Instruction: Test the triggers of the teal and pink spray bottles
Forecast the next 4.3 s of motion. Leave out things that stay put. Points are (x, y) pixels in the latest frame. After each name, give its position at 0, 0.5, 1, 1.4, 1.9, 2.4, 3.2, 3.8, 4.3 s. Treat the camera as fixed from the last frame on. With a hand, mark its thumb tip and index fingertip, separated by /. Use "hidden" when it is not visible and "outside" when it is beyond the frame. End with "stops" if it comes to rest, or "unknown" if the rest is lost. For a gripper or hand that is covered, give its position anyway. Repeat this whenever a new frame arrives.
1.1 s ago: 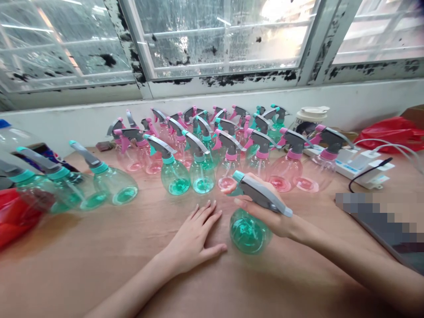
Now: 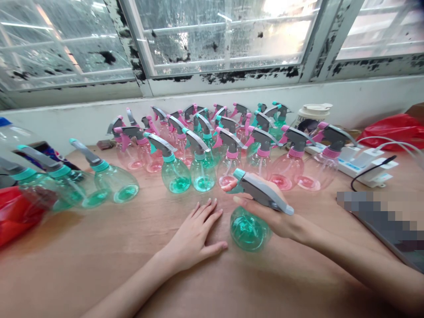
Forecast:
right hand: (237, 201)/(229, 192) (235, 199)/(238, 196) (237, 201)/(227, 183) (238, 200)/(228, 184) (235, 200)/(236, 198) (236, 201)/(231, 186) (238, 201)/(228, 184) (237, 202)/(239, 200) (237, 202)/(229, 188)

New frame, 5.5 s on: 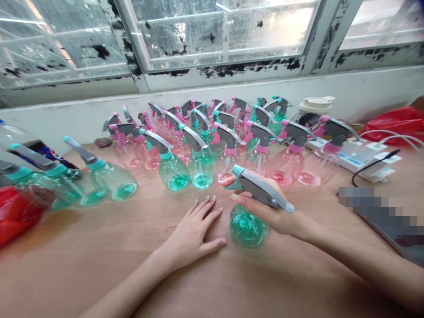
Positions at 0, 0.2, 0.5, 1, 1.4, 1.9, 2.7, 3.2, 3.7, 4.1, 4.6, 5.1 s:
teal spray bottle: (250, 212) (250, 212) (251, 214) (249, 215) (203, 225) (141, 204) (142, 177) (141, 172) stops
teal spray bottle: (172, 167) (172, 167) (172, 167) (172, 167) (172, 167) (172, 167) (172, 171) (176, 207) (244, 236) (259, 227) (256, 214) (256, 215)
left hand: (225, 243)/(224, 210) (226, 243)/(223, 210) (225, 243)/(223, 210) (228, 253)/(228, 212) (216, 248)/(204, 206) (143, 212)/(128, 196) (142, 183)/(128, 171) (174, 229)/(159, 194) (254, 279)/(240, 221) (271, 276)/(259, 209) (220, 232)/(217, 201) (219, 231)/(216, 202)
right hand: (235, 199)/(227, 188) (232, 199)/(231, 193) (233, 199)/(241, 202) (233, 204)/(225, 187) (174, 213)/(176, 192) (112, 195)/(122, 170) (157, 150)/(169, 150) (160, 186)/(174, 188) (238, 273)/(226, 224) (244, 220)/(239, 200) (238, 198)/(235, 187) (237, 196)/(247, 198)

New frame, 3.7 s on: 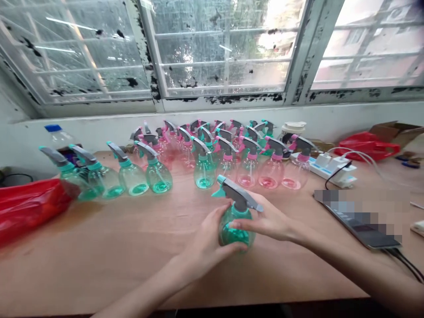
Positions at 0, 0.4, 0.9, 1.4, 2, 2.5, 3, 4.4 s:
teal spray bottle: (237, 221) (249, 215) (247, 204) stops
left hand: (243, 246)/(234, 205) (256, 244)/(248, 196) (218, 222)/(217, 198) (218, 221)/(216, 199) (218, 221)/(216, 201) stops
right hand: (230, 225)/(223, 199) (235, 196)/(233, 184) (232, 185)/(230, 178) (231, 183)/(238, 184) (232, 184)/(227, 170) (233, 184)/(227, 170) (232, 185)/(232, 179) (234, 184)/(228, 176)

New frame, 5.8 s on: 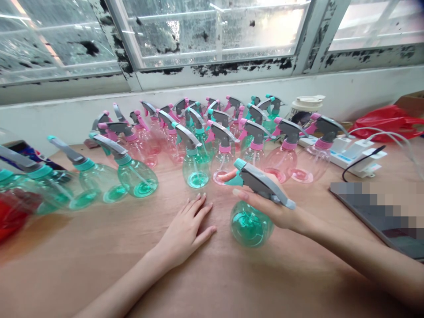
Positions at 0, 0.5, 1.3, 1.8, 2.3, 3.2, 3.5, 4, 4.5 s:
teal spray bottle: (252, 212) (252, 213) (252, 212) (253, 213) (253, 214) (236, 216) (192, 222) (161, 194) (164, 174)
right hand: (234, 193)/(225, 183) (232, 196)/(230, 189) (234, 195)/(228, 184) (234, 196)/(230, 184) (231, 200)/(244, 201) (213, 199)/(210, 180) (156, 204)/(165, 188) (154, 163)/(172, 144) (179, 140)/(192, 138)

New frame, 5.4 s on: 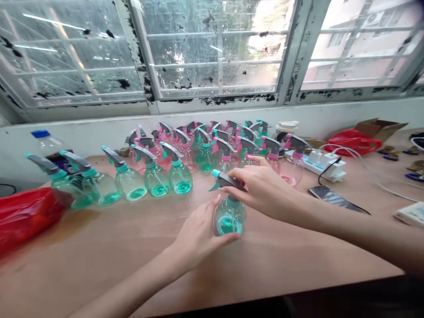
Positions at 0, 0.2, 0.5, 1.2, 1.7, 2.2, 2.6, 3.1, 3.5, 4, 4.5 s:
teal spray bottle: (230, 211) (246, 218) (264, 218) (254, 200) (254, 198) (252, 194) stops
left hand: (238, 234)/(227, 197) (255, 240)/(243, 205) (273, 242)/(262, 202) (243, 225)/(237, 198) (236, 228)/(231, 203) (235, 228)/(229, 204) unknown
right hand: (224, 190)/(233, 190) (251, 219)/(248, 198) (259, 215)/(250, 193) (248, 187)/(240, 177) (241, 182)/(245, 182) (242, 180)/(238, 172) (242, 180)/(236, 168) (241, 180)/(236, 171) (241, 180)/(238, 175) (244, 176)/(253, 181) (244, 178)/(240, 172)

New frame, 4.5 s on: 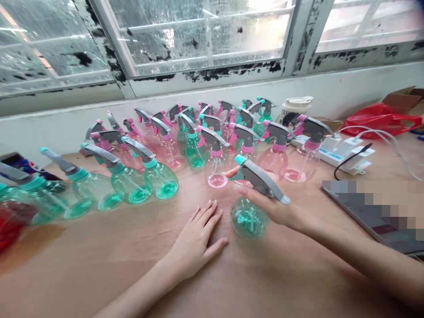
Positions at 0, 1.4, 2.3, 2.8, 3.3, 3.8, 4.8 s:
right hand: (237, 188)/(231, 179) (236, 188)/(237, 187) (237, 189)/(229, 176) (236, 190)/(251, 195) (235, 191)/(234, 185) (236, 192)/(230, 179) (235, 192)/(236, 188)

